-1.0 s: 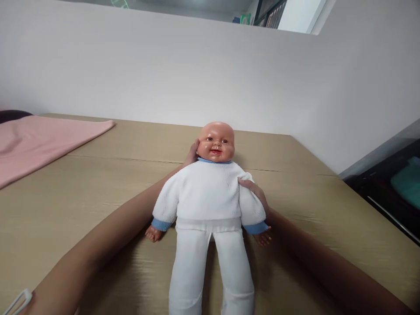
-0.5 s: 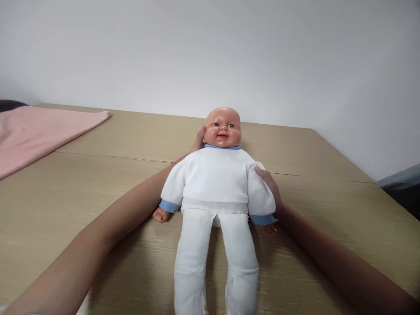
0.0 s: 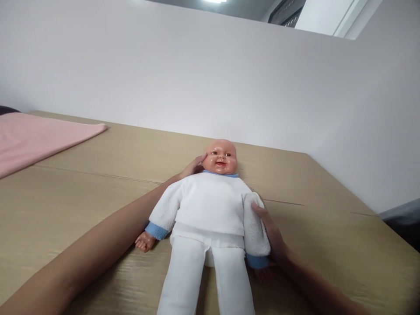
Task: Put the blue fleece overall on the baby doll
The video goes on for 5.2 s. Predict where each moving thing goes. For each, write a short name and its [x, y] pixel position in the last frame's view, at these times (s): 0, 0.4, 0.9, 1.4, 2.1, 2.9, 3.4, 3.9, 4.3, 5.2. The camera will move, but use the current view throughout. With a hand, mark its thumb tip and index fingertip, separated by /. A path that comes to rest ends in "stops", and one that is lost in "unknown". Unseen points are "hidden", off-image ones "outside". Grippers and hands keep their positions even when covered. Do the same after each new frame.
left hand: [207, 153]/[222, 165] [208, 150]/[225, 162] [211, 152]/[223, 160] [212, 154]/[223, 161] [213, 153]/[225, 165] [213, 153]/[226, 165] [213, 153]/[224, 165] [195, 157]/[201, 159] [163, 186]/[171, 181] outside

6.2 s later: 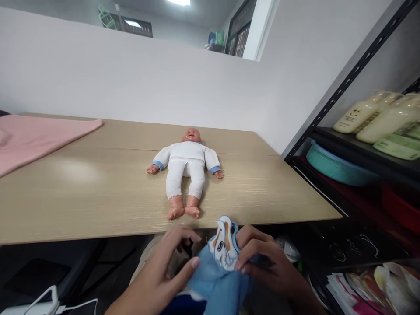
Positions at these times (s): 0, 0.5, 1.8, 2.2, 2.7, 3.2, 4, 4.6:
blue fleece overall: [222, 276] [217, 278] [198, 264] [202, 247] [197, 249] [199, 239] [187, 225] [188, 220]
left hand: [196, 258]/[199, 240] [211, 256]/[220, 239] [190, 225]/[198, 203] [188, 236]/[195, 217] [174, 270]/[197, 234] [175, 219]/[181, 223] [173, 208]/[174, 212] [170, 207]/[168, 206]
right hand: [241, 270]/[237, 268] [242, 268]/[242, 230] [208, 278]/[210, 244] [197, 236]/[190, 227] [203, 257]/[187, 232] [204, 244]/[185, 217] [177, 207]/[174, 199] [187, 205]/[183, 196]

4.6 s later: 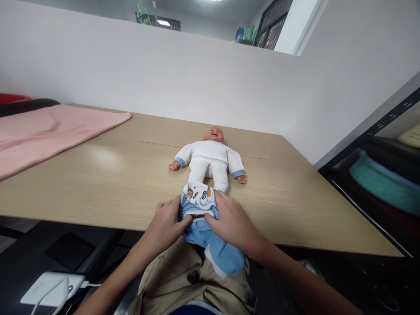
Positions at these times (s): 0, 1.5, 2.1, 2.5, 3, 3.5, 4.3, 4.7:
blue fleece overall: [207, 226] [213, 203] [214, 192] [214, 196] [217, 197] [225, 184] [228, 188] [230, 186]
left hand: [190, 210]/[188, 208] [194, 189]/[192, 184] [194, 181]/[200, 167] [193, 151]/[189, 159] [219, 181]/[215, 177] [222, 172]/[227, 169] [226, 163]/[230, 168] [215, 183]/[216, 183]
right hand: [208, 211]/[204, 200] [211, 194]/[208, 180] [212, 192]/[204, 170] [218, 175]/[217, 174] [221, 185]/[222, 189] [237, 162]/[235, 165] [240, 178]/[227, 184] [243, 175]/[233, 181]

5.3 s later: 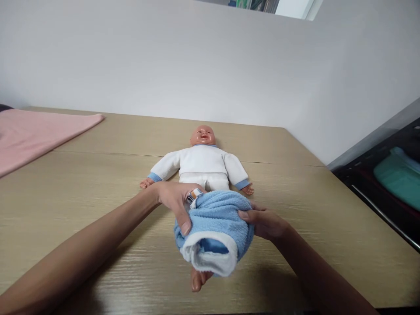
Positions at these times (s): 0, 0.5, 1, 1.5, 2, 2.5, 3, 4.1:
blue fleece overall: [215, 227] [215, 225] [219, 237] [218, 246] [217, 258] [218, 259] [212, 253] [208, 235]
left hand: [182, 244]/[194, 225] [210, 214]/[207, 220] [226, 230]/[230, 223] [217, 231]/[224, 220] [211, 240]/[221, 218] [213, 245]/[223, 218] [216, 240]/[226, 215] [203, 232]/[193, 207]
right hand: [238, 214]/[225, 214] [233, 224]/[223, 217] [228, 214]/[224, 211] [236, 228]/[229, 215] [230, 267]/[228, 252] [242, 262]/[240, 249] [234, 247]/[239, 236] [235, 215]/[236, 217]

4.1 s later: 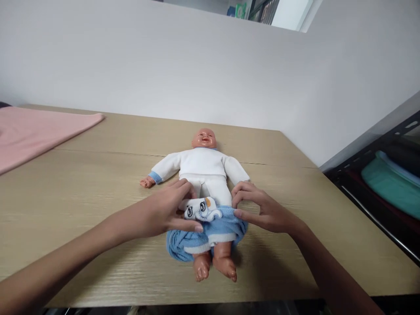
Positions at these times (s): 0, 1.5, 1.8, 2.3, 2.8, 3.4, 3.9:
blue fleece overall: [207, 229] [204, 197] [206, 195] [200, 194] [201, 191] [201, 188] [200, 193]
left hand: [204, 226]/[194, 204] [189, 169]/[187, 172] [183, 173]/[184, 174] [181, 166]/[181, 168] [186, 159]/[185, 166] [182, 162]/[181, 165] [178, 171]/[177, 173]
right hand: [233, 211]/[234, 213] [219, 170]/[223, 175] [229, 169]/[226, 173] [225, 173]/[228, 178] [216, 163]/[221, 166] [225, 166]/[220, 165] [224, 186]/[224, 185]

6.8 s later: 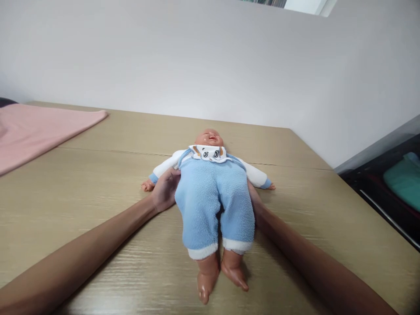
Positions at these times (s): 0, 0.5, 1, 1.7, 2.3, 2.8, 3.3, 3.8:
blue fleece overall: [214, 192] [214, 193] [215, 196] [216, 198] [214, 202] stops
left hand: [184, 173]/[185, 171] [179, 171]/[177, 172] [187, 170]/[188, 172] [186, 167]/[185, 173] [185, 165]/[184, 171] [185, 164]/[185, 169] [186, 164]/[185, 168] [181, 161]/[180, 163]

